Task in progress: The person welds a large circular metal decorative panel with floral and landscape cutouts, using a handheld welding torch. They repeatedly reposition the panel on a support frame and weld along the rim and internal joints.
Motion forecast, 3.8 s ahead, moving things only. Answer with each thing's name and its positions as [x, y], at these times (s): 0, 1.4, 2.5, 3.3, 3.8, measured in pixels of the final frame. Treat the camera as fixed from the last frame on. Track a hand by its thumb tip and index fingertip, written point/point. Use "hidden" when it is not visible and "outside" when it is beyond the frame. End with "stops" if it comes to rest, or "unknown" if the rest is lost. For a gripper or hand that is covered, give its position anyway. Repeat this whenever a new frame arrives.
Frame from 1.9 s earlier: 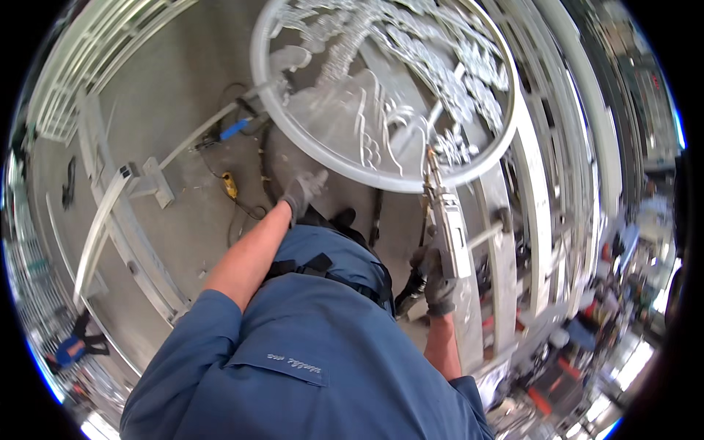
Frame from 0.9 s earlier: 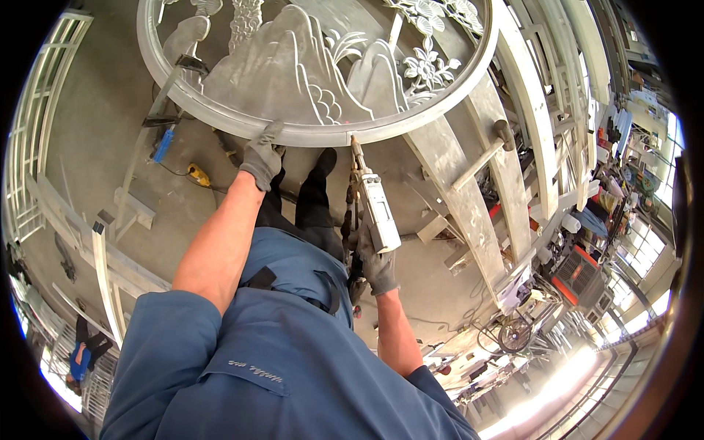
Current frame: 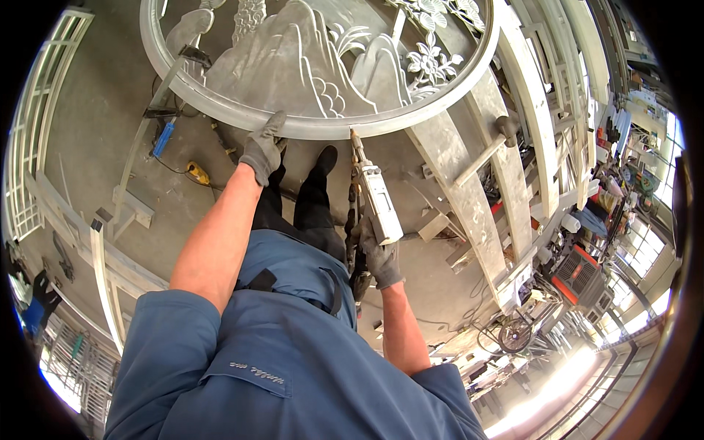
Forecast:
right hand: [363, 223]/[359, 220] [362, 234]/[362, 235] [368, 227]/[367, 227] [371, 222]/[369, 223] [373, 223]/[371, 222]

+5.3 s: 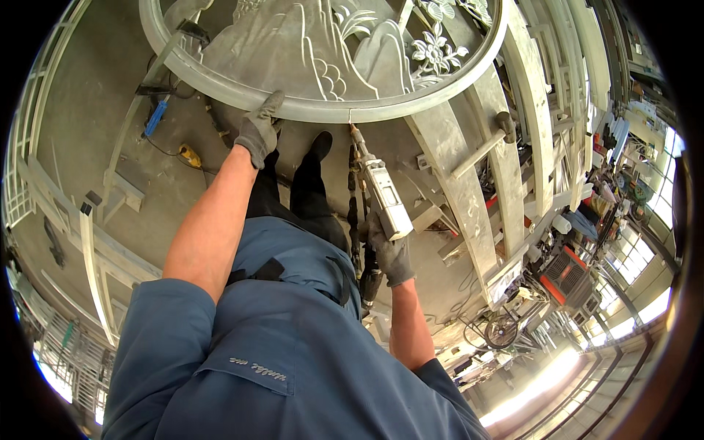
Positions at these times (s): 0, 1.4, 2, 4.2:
silver handheld laser welding torch: [386, 199] [391, 189] [388, 197] outside
left hand: [280, 95]/[278, 91] [278, 94]/[279, 92] [278, 93]/[279, 92] outside
right hand: [370, 220]/[367, 219] [375, 205]/[371, 209] [374, 214]/[368, 211] [657, 107]/[662, 125]

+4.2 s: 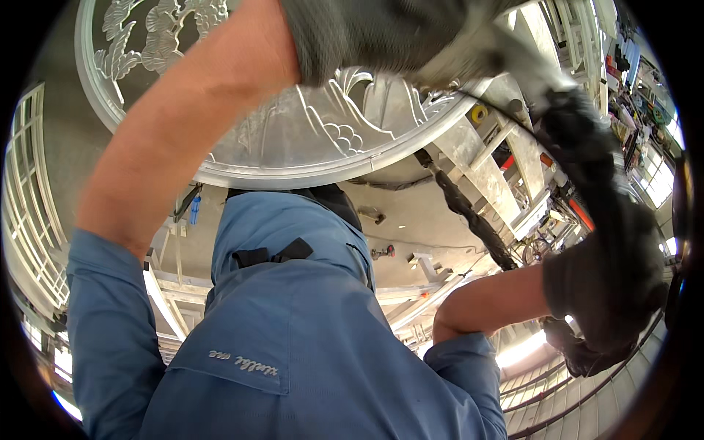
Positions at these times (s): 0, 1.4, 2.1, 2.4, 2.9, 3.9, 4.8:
silver handheld laser welding torch: [556, 99] [431, 130] [429, 135] [432, 134] [440, 138] [427, 134] [423, 133]
left hand: [493, 45]/[557, 0] [398, 109]/[404, 95] [393, 115]/[404, 100] [395, 116]/[405, 104] [403, 116]/[409, 104] [393, 121]/[401, 102] [390, 113]/[395, 98]
right hand: [645, 250]/[642, 264] [516, 213]/[501, 220] [507, 218]/[493, 211] [518, 212]/[502, 214] [534, 224]/[521, 234] [515, 223]/[499, 219] [506, 206]/[502, 214]

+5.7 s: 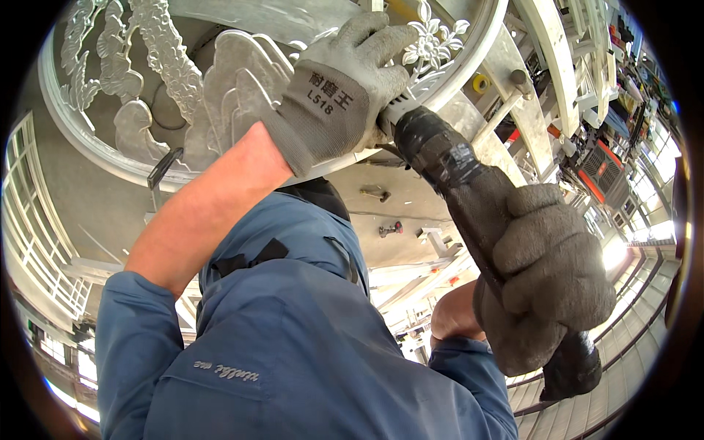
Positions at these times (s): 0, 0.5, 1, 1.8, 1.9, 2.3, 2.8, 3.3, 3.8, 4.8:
left hand: [384, 99]/[391, 81] [374, 106]/[385, 86] [375, 109]/[386, 87] [378, 107]/[388, 90] [380, 109]/[389, 91] [383, 112]/[392, 93] stops
right hand: [511, 289]/[519, 311] [499, 300]/[504, 268] [503, 296]/[498, 261] [512, 302]/[502, 276] [509, 305]/[502, 285] [498, 274]/[508, 302] [501, 307]/[511, 305] [505, 297]/[501, 309] [514, 311]/[505, 310] [500, 303]/[504, 293]

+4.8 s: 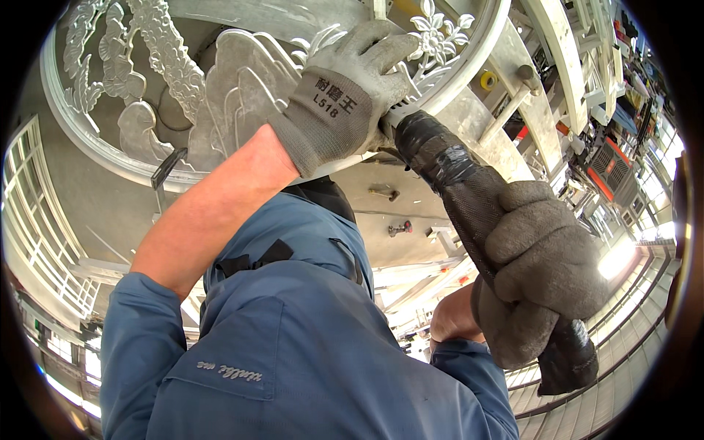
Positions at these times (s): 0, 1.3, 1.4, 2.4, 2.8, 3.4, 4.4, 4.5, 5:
silver handheld laser welding torch: [419, 136] [563, 283] [569, 278] [572, 165] [448, 104] [522, 78] [403, 81] stops
left hand: [391, 109]/[398, 83] [586, 307]/[601, 244] [584, 295]/[600, 246] [256, 207]/[245, 198] [259, 167]/[247, 180] [254, 158]/[256, 171] [256, 164]/[253, 178] [257, 165]/[253, 178] [257, 173]/[256, 165]
right hand: [506, 308]/[511, 296] [515, 288]/[498, 262] [533, 289]/[519, 258] [572, 197]/[562, 176] [477, 130]/[456, 116] [558, 99]/[543, 88] [430, 100]/[414, 93] [429, 100]/[413, 93] [425, 107]/[408, 95]

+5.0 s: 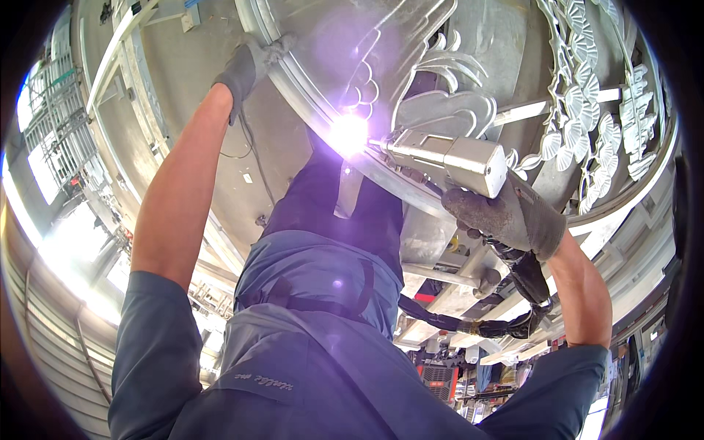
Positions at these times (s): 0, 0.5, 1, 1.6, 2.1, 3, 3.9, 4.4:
left hand: [277, 46]/[284, 43] [272, 46]/[270, 42] [272, 42]/[266, 49] [287, 37]/[268, 49] [276, 42]/[259, 45] [273, 40]/[282, 43] [290, 39]/[265, 46] [273, 42]/[286, 47]

